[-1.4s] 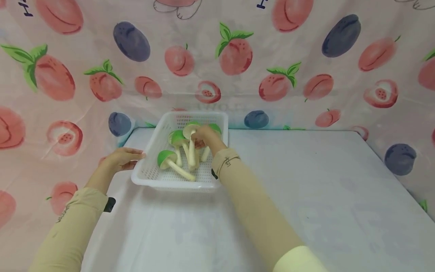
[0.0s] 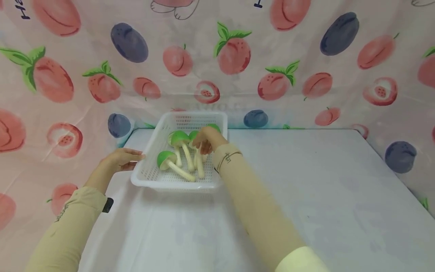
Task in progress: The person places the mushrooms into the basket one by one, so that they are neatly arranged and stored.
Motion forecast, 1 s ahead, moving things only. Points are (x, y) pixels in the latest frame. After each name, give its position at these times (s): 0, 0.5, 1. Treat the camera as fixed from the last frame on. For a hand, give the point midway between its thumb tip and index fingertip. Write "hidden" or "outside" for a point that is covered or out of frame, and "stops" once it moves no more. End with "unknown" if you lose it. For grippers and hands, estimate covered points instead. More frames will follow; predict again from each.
right hand: (196, 147) (194, 141) (209, 137)

